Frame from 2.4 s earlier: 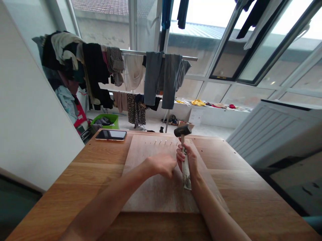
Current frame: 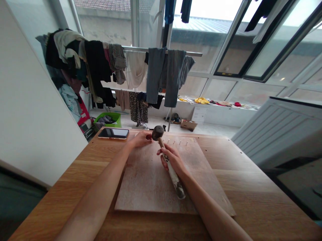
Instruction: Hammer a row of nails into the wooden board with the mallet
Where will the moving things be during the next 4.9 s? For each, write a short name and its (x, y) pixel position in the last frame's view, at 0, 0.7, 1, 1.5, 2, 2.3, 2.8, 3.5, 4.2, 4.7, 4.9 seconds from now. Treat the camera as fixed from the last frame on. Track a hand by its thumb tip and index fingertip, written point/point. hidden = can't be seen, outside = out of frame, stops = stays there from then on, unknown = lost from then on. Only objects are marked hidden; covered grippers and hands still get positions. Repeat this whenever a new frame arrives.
mallet with black head and pale handle: (168, 161) (196, 156) (194, 156) (194, 157) (191, 158) (174, 159) (162, 158) (160, 161) (177, 182) (189, 186) (189, 186)
wooden board: (167, 171) (167, 171) (167, 171) (167, 171) (167, 171) (167, 171) (167, 171) (167, 171) (167, 171) (173, 172) (203, 173)
metal nail: hidden hidden (161, 148) (148, 140) stops
left hand: (153, 142)/(154, 140) (178, 177)/(176, 177) (156, 153)/(159, 153) (146, 140)/(148, 142) (146, 142)/(149, 141) (147, 142)/(148, 142) (148, 141)/(148, 141) (146, 142)/(147, 141) (147, 136)/(145, 133) (144, 182)/(148, 169) (175, 192)/(177, 176)
right hand: (162, 148)/(158, 146) (192, 144)/(190, 139) (191, 144)/(188, 139) (190, 144)/(187, 139) (186, 145)/(182, 140) (167, 145)/(163, 141) (156, 145)/(152, 142) (152, 148)/(150, 149) (181, 174)/(177, 173) (221, 202)/(216, 184) unknown

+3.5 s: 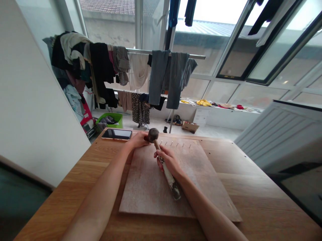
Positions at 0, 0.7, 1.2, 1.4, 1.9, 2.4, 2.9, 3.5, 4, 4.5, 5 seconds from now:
mallet with black head and pale handle: (164, 163) (181, 184) (194, 189) (194, 189) (194, 189) (194, 189) (184, 188) (191, 178) stops
wooden board: (170, 172) (170, 172) (177, 174) (207, 176) (224, 176) (177, 175) (168, 175) stops
left hand: (150, 144)/(150, 143) (151, 138)/(149, 134) (149, 185)/(153, 171) (180, 195)/(182, 179) (208, 195)/(206, 175) (144, 181)/(151, 174) (127, 180)/(135, 173) (147, 155)/(152, 151) (156, 133)/(155, 134) (156, 135)/(155, 137) (157, 144)/(159, 140)
right hand: (156, 150)/(154, 151) (186, 177)/(182, 176) (227, 207)/(221, 188) unknown

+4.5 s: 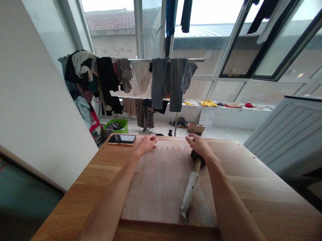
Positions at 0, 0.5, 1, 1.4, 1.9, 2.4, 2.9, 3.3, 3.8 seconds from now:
left hand: (158, 139)/(158, 141) (159, 147)/(161, 144) (163, 146)/(165, 144) (166, 145)/(169, 143) (168, 146)/(171, 143) (170, 152)/(170, 150) (172, 155)/(170, 152) (171, 154)/(169, 152) (174, 151)/(173, 150)
right hand: (186, 137)/(187, 137) (185, 146)/(180, 139) (182, 147)/(174, 142) (176, 146)/(169, 143) (173, 144)/(169, 145) (170, 151)/(169, 152) (167, 154)/(167, 153) (168, 155)/(167, 153) (167, 152)/(169, 149)

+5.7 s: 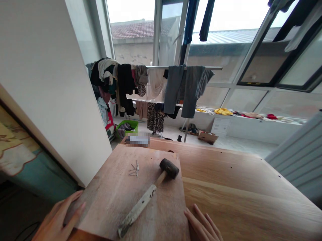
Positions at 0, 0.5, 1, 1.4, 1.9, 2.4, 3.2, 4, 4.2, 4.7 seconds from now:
mallet with black head and pale handle: (150, 192) (150, 192) (150, 192) (213, 194) (236, 183) (234, 182) (232, 181) (232, 181) stops
wooden board: (138, 189) (151, 189) (190, 190) stops
metal nail: hidden hidden hidden hidden hidden (214, 189) (219, 183) (215, 157) stops
left hand: (81, 206)/(82, 195) (99, 208)/(99, 197) (152, 203)/(156, 190) (195, 182)/(190, 165) (209, 186)/(210, 181) (211, 189)/(206, 184) (210, 184)/(211, 184) (213, 157)/(213, 157) (213, 157)/(213, 157) (211, 160)/(212, 154)

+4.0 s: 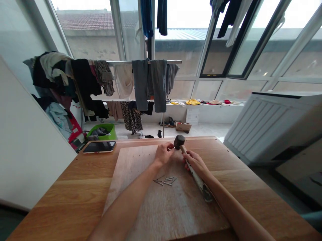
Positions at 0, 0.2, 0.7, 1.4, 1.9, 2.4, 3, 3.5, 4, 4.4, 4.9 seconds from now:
mallet with black head and pale handle: (192, 167) (192, 167) (192, 167) (194, 169) (196, 171) (196, 169) (194, 170) (194, 171) (193, 170) (189, 173) (188, 175)
left hand: (175, 149)/(175, 149) (175, 149)/(175, 149) (174, 153)/(175, 146) (174, 152)/(175, 145) (174, 152)/(175, 146) (174, 153)/(172, 145) (169, 182)/(168, 180) (163, 152)/(166, 152) (167, 153)/(169, 152) stops
right hand: (182, 154)/(182, 155) (182, 154)/(182, 155) (183, 154)/(183, 154) (184, 153)/(184, 154) (184, 154)/(184, 155) (186, 153)/(185, 154) (184, 154)/(185, 155) (184, 154)/(184, 154) (184, 154)/(184, 153) (180, 157)/(179, 155) (178, 158)/(176, 158)

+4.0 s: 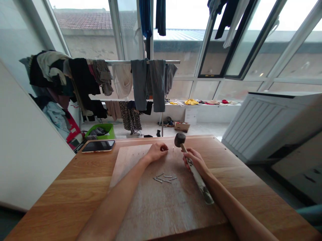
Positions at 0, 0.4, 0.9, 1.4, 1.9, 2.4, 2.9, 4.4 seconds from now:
mallet with black head and pale handle: (192, 167) (188, 171) (187, 173) (187, 173) (187, 172) (187, 172) (187, 171) (175, 174)
metal nail: hidden hidden hidden hidden hidden (162, 175) (159, 151) (159, 151)
left hand: (167, 152)/(168, 151) (167, 151)/(167, 152) (165, 152)/(168, 152) (166, 152)/(168, 152) (167, 154)/(166, 151) (161, 174)/(160, 172) (158, 152)/(159, 152) (160, 152)/(161, 152)
right hand: (183, 152)/(183, 151) (179, 155)/(178, 153) (177, 156)/(175, 156) (178, 155)/(175, 156) (179, 154)/(176, 155) (179, 154)/(177, 154) (179, 154)/(178, 155) (167, 158)/(167, 159)

